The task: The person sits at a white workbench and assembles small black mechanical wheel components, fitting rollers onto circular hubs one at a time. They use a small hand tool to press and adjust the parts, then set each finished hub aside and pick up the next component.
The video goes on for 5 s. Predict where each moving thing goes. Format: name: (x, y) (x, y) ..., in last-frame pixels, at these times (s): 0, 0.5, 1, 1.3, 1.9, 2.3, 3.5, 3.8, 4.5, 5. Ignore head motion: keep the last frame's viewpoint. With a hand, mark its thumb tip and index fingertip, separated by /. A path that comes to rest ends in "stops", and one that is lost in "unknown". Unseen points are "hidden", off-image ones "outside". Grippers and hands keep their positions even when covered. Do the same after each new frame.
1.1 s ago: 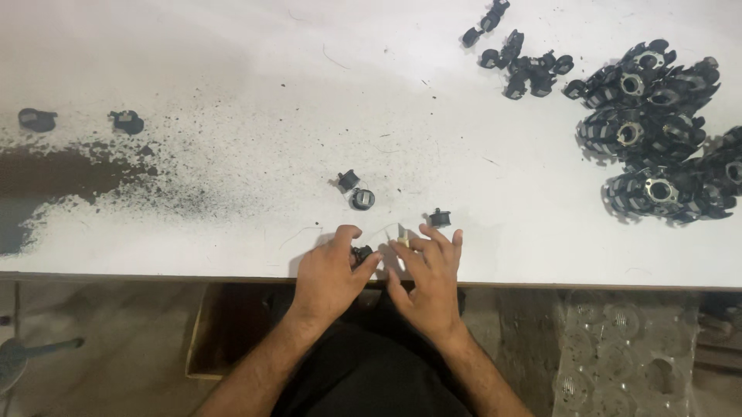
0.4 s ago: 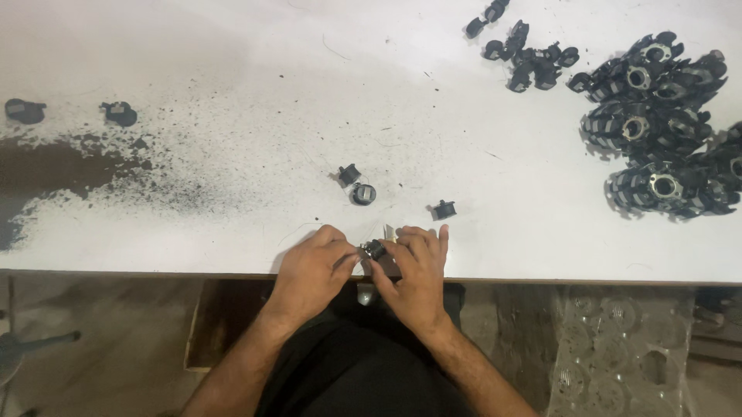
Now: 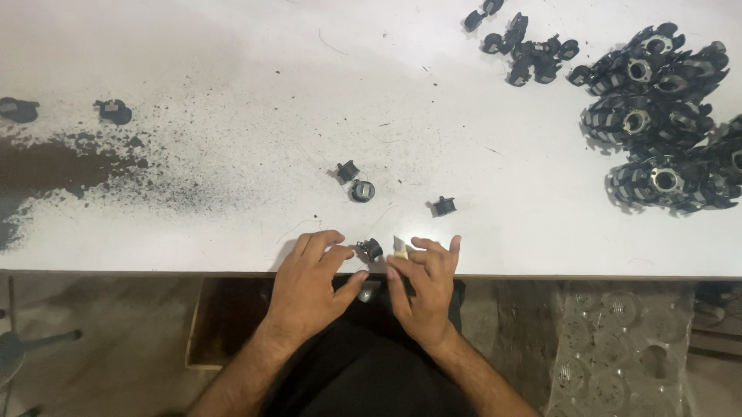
small black plastic hub component: (369, 249) (369, 249) (370, 250) (368, 250) (367, 252) (367, 249) (369, 257) (371, 261) (370, 262) (434, 213)
small blade tool with taped handle: (400, 248) (389, 279) (386, 280) (387, 282) (378, 276) (394, 246) (389, 240) (383, 282) (381, 284) (416, 257)
left hand: (360, 277)/(349, 255) (359, 265)/(359, 255) (365, 263)/(361, 254) (357, 266)/(356, 257) (357, 266)/(358, 257) (345, 251)/(344, 243) (355, 262)/(350, 259) (360, 266)/(353, 265) (359, 268)/(354, 269) (368, 215)/(347, 195)
right hand: (386, 271)/(390, 257) (376, 276)/(380, 268) (375, 278)/(379, 270) (376, 280)/(380, 274) (372, 277)/(371, 271) (390, 268)/(385, 256) (373, 276)/(383, 251) (380, 287)/(386, 276) (374, 286)/(376, 277) (418, 266)/(421, 261)

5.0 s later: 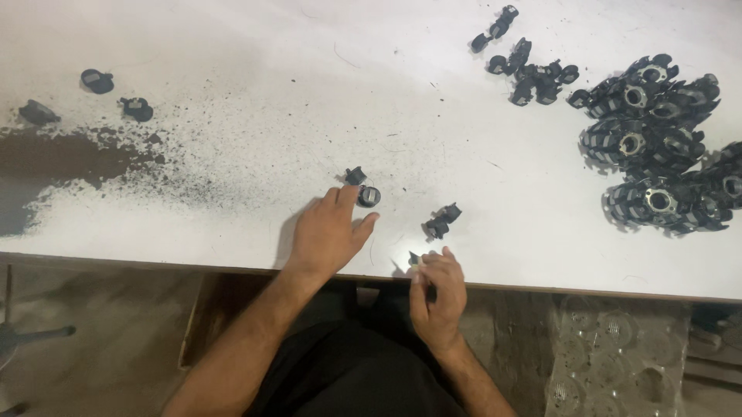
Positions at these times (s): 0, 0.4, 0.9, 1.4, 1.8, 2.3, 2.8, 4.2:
small black plastic hub component: (369, 196) (359, 236) (344, 249) (344, 251) (356, 250) (357, 249) (363, 252) (366, 251)
small blade tool with taped handle: (416, 262) (409, 260) (404, 260) (407, 259) (408, 256) (396, 242) (378, 237) (384, 240)
left hand: (372, 220)/(352, 200) (358, 248)/(359, 224) (351, 263)/(344, 239) (341, 263)/(341, 246) (351, 264)/(350, 239) (363, 269)/(348, 237) (357, 266)/(358, 247) (342, 276)/(332, 259)
right hand: (418, 271)/(420, 266) (415, 277)/(406, 269) (408, 277)/(397, 269) (408, 277)/(401, 267) (406, 275)/(402, 262) (379, 273)/(388, 247) (367, 269)/(374, 243) (361, 269)/(378, 246)

